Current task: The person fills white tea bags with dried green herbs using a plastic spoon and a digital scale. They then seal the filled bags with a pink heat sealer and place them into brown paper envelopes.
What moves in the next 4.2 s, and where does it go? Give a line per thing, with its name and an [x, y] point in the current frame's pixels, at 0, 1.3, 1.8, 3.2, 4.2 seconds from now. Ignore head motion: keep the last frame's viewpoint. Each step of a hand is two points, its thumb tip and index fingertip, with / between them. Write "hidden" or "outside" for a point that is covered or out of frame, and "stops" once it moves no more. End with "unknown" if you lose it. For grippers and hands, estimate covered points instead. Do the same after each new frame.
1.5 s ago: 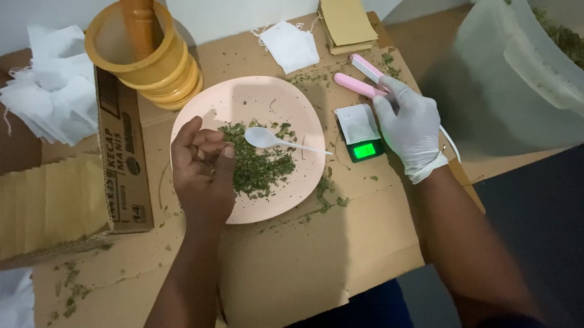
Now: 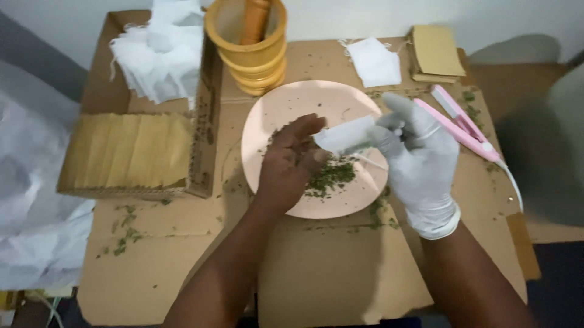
white tea bag with herbs: [347, 135] [316, 148] [293, 135] [313, 151] [316, 140]
white plastic spoon: [362, 159] hidden [345, 147] [338, 143] [347, 136]
left hand: [323, 151]/[314, 120] [311, 140]/[308, 132] [283, 130]/[287, 128] [299, 143]/[308, 132] [298, 143]/[297, 130]
right hand: [376, 127]/[389, 98] [336, 142]/[333, 130] [351, 158]/[356, 152] [349, 129]/[357, 136] [346, 134]/[352, 129]

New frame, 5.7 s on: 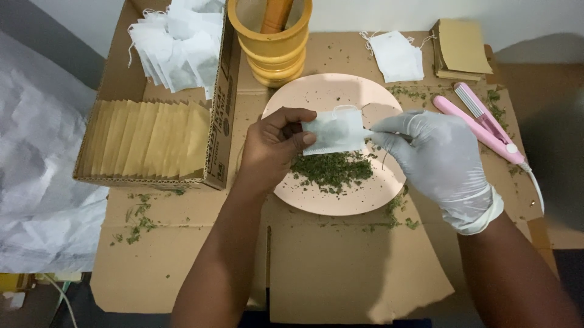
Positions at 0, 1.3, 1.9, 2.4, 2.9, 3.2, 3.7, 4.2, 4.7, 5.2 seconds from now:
white tea bag with herbs: [333, 132] [328, 126] [312, 100] [301, 102] [333, 123] [331, 126] [338, 125] [326, 121] [323, 119] [322, 119]
white plastic spoon: [368, 133] [384, 126] [395, 126] [350, 143] [353, 147] stops
left hand: [314, 136]/[313, 119] [305, 133]/[300, 116] [298, 124]/[291, 95] [301, 124]/[301, 108] [343, 141]/[343, 121] [341, 136]/[341, 117] [354, 140]/[347, 120] [335, 141]/[325, 118] [328, 140]/[324, 125] [328, 140]/[323, 127]
right hand: [373, 138]/[377, 125] [393, 129]/[394, 119] [401, 127]/[405, 119] [357, 147]/[356, 144] [350, 127]/[360, 121] [346, 129]/[356, 122] [350, 134]/[357, 126] [471, 141]/[452, 124] [488, 161]/[465, 135] [481, 155]/[460, 137]

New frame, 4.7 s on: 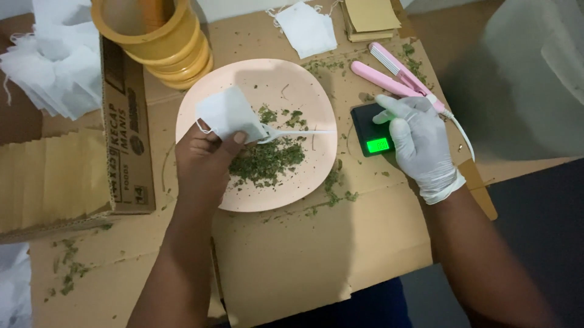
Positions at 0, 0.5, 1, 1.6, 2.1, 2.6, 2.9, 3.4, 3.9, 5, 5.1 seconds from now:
white tea bag with herbs: [230, 115] [229, 115] [229, 115] [230, 116] [230, 116] [233, 116] [250, 125] [276, 134] [342, 111] [378, 107] [378, 107]
left hand: [241, 136]/[234, 121] [241, 136]/[234, 123] [242, 134]/[236, 123] [239, 138]/[232, 127] [237, 136]/[231, 123] [246, 137]/[227, 146] [257, 147]/[250, 128] [285, 156]/[278, 135] [265, 145]/[264, 129] [279, 155]/[281, 145] [278, 154]/[280, 145]
right hand: [397, 121]/[376, 98] [394, 115]/[374, 101] [392, 116]/[376, 101] [392, 125]/[403, 79] [395, 138]/[396, 84] [396, 135]/[388, 82] [385, 115]/[388, 84] [286, 142]/[286, 125] [345, 112]/[344, 98] [388, 108]/[389, 101] [389, 108]/[389, 100]

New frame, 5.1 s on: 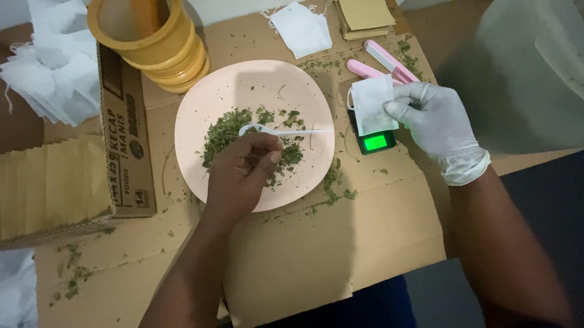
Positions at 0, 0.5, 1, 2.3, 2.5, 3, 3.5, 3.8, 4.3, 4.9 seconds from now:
right hand: [385, 106]/[385, 98] [381, 110]/[387, 94] [408, 89]/[406, 83] [417, 91]/[415, 81] stops

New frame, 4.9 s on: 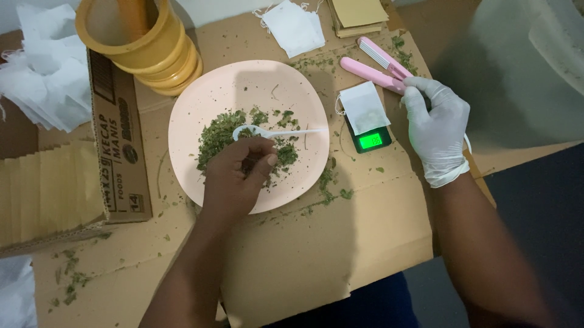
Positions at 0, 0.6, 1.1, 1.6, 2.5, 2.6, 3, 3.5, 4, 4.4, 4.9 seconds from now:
right hand: [410, 88]/[407, 77] [408, 88]/[406, 79] [410, 86]/[406, 78] [409, 87]/[406, 79] [411, 86]/[407, 77] [410, 88]/[408, 77] [410, 87]/[407, 77] [410, 89]/[407, 78] [407, 90]/[405, 80] [380, 86]/[381, 67] [366, 88]/[365, 66]

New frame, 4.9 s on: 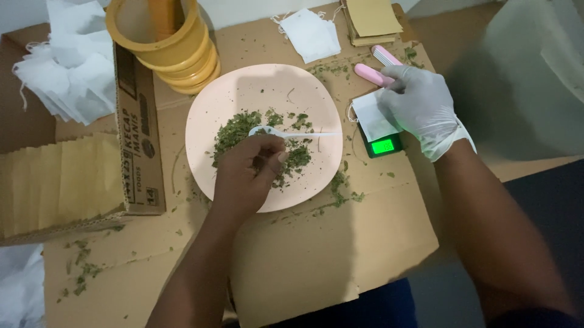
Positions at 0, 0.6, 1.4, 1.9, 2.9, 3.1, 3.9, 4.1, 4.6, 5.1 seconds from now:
white tea bag with herbs: [375, 115] [279, 115] [204, 117] [220, 121] [248, 128] [250, 124] stops
white plastic spoon: [291, 135] [291, 135] [283, 132] [287, 107] [283, 108] [283, 109] [284, 113] stops
left hand: [282, 154]/[283, 146] [270, 147]/[247, 108] [196, 118]/[189, 103] [208, 127]/[199, 140] [240, 140]/[224, 105] [240, 141]/[225, 105] [247, 142]/[238, 121] [247, 141]/[238, 121] stops
right hand: [380, 95]/[380, 75] [294, 92]/[295, 67] [294, 137]/[297, 130] [288, 104]/[303, 102] [294, 107]/[313, 107] [297, 105]/[322, 114] [289, 113]/[295, 103] [291, 117]/[300, 112] [293, 115]/[296, 106] [294, 121]/[295, 113]

